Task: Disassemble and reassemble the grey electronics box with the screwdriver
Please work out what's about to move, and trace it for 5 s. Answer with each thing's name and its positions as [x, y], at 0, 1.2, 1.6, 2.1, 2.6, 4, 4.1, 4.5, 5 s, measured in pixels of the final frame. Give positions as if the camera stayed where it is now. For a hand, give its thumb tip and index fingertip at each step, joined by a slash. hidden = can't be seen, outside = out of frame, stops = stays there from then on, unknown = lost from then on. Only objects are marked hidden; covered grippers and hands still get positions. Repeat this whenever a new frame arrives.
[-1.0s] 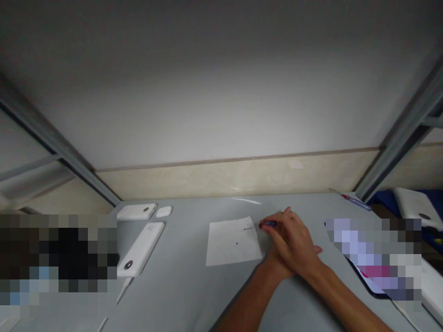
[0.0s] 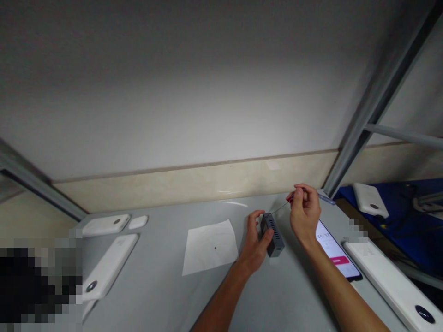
red and purple screwdriver: [290, 200] [285, 203] [287, 203] [281, 200] [281, 202] [284, 202] [287, 201] [294, 199] [290, 200]
left hand: [271, 229]/[264, 212] [266, 221]/[266, 221] [267, 222]/[268, 222] [264, 221]/[266, 222] [261, 220]/[265, 219] [270, 228]/[256, 206] [281, 240]/[265, 209] [288, 251]/[266, 211] [287, 251]/[269, 215]
right hand: [297, 189]/[295, 187] [290, 191]/[289, 190] [290, 190]/[290, 190] [287, 190]/[284, 186] [284, 193]/[283, 188] [284, 200]/[290, 188] [288, 198]/[295, 186] [296, 193]/[306, 183] [290, 194]/[297, 184]

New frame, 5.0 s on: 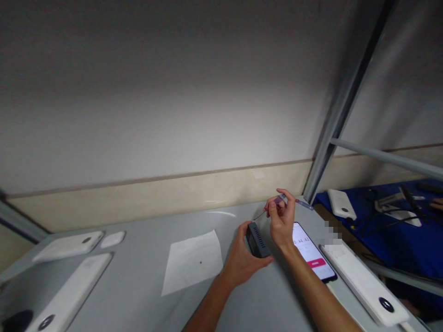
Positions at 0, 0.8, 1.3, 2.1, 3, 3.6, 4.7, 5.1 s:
grey electronics box: [257, 241] [259, 243] [258, 242] [259, 244] [260, 246] [263, 248] stops
red and purple screwdriver: [271, 207] [268, 209] [267, 209] [268, 209] [261, 211] [260, 214] [259, 213] [264, 209]
left hand: [271, 259]/[254, 223] [273, 264]/[254, 225] [274, 266]/[256, 226] [274, 266]/[257, 226] [275, 268]/[258, 227] [278, 274]/[261, 230] stops
right hand: [271, 202]/[277, 192] [266, 202]/[270, 191] [264, 204]/[267, 193] [265, 201]/[270, 191] [261, 203]/[256, 204] [263, 204]/[260, 207] [261, 204]/[258, 203] [270, 196]/[256, 199]

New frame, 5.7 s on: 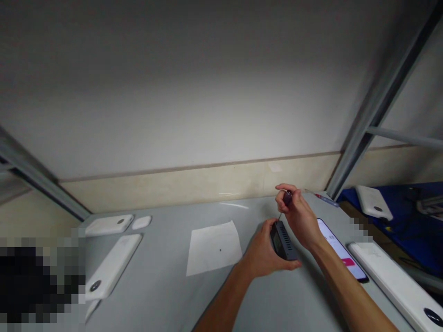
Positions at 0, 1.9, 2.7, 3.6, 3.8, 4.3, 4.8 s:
grey electronics box: [283, 242] hidden [273, 229] stops
red and purple screwdriver: [285, 202] [243, 228] [293, 199] [284, 201] [280, 201] [284, 200] [287, 200]
small dark screw: [220, 250] [227, 241] hidden hidden hidden hidden hidden
left hand: [302, 269]/[280, 221] [284, 244]/[287, 226] [274, 231]/[270, 216] [262, 219]/[266, 222] [259, 220]/[266, 221] [263, 219]/[268, 221] [266, 219]/[268, 219]
right hand: [294, 188]/[279, 190] [247, 228]/[242, 228] [302, 188]/[298, 193] [290, 193]/[286, 191] [284, 196]/[284, 191] [289, 195]/[289, 191] [292, 193]/[292, 190]

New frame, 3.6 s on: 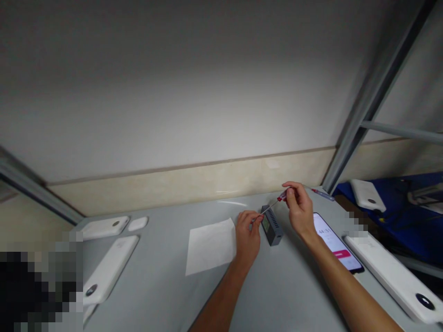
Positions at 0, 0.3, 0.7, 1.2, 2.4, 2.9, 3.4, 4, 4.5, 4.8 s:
left hand: [260, 216]/[264, 219] [258, 217]/[264, 218] [261, 215]/[266, 218] [264, 216]/[267, 216] [265, 217]/[267, 213] [265, 217]/[265, 210] [265, 215]/[264, 215] [257, 213]/[259, 213] [260, 213]/[261, 215] [260, 213]/[260, 216]

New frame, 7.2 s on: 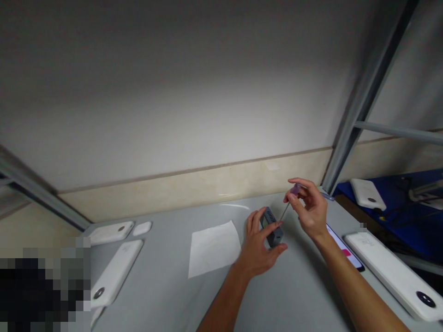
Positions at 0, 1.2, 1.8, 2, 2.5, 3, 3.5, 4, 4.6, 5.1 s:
grey electronics box: [271, 228] [262, 222] stops
red and purple screwdriver: [291, 199] [284, 203] [278, 201] [277, 203] [277, 203] [272, 203] [277, 204] [279, 201] [274, 205] [276, 202]
left hand: [284, 244]/[280, 221] [275, 230]/[270, 215] stops
right hand: [287, 195]/[288, 183] [281, 197]/[281, 187] [276, 199]/[275, 189] [274, 201]/[273, 191] [274, 201]/[274, 191] [272, 201]/[267, 194] [275, 197]/[276, 201] [275, 197]/[274, 201] [271, 199]/[273, 200] [278, 192]/[271, 197]

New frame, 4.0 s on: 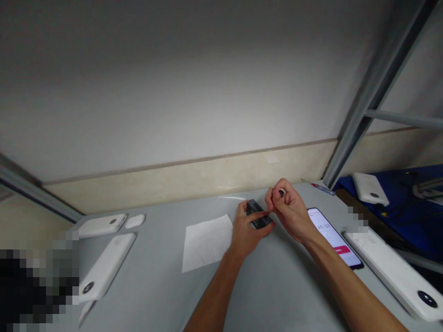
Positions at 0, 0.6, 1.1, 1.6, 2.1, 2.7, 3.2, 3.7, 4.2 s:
grey electronics box: [258, 214] [258, 214] [258, 214] [258, 216] [260, 219] [264, 224] [241, 203] [245, 205] [259, 210]
red and purple screwdriver: [279, 196] [273, 200] [275, 197] [275, 197] [286, 198] [277, 189] [276, 186] [262, 192] [270, 191]
left hand: [272, 224]/[269, 213] [273, 223]/[269, 213] [272, 224]/[269, 212] [271, 224]/[269, 212] [272, 227]/[268, 210] [272, 229]/[253, 201] [224, 197]/[239, 198] [229, 197]/[252, 198] [258, 211]/[255, 203]
right hand: [275, 192]/[273, 196] [270, 194]/[272, 195] [279, 187]/[270, 191] [268, 191]/[270, 198] [291, 178]/[285, 193] [279, 184]/[276, 189] [281, 182]/[275, 187] [254, 207]/[261, 198] [264, 200]/[268, 192]

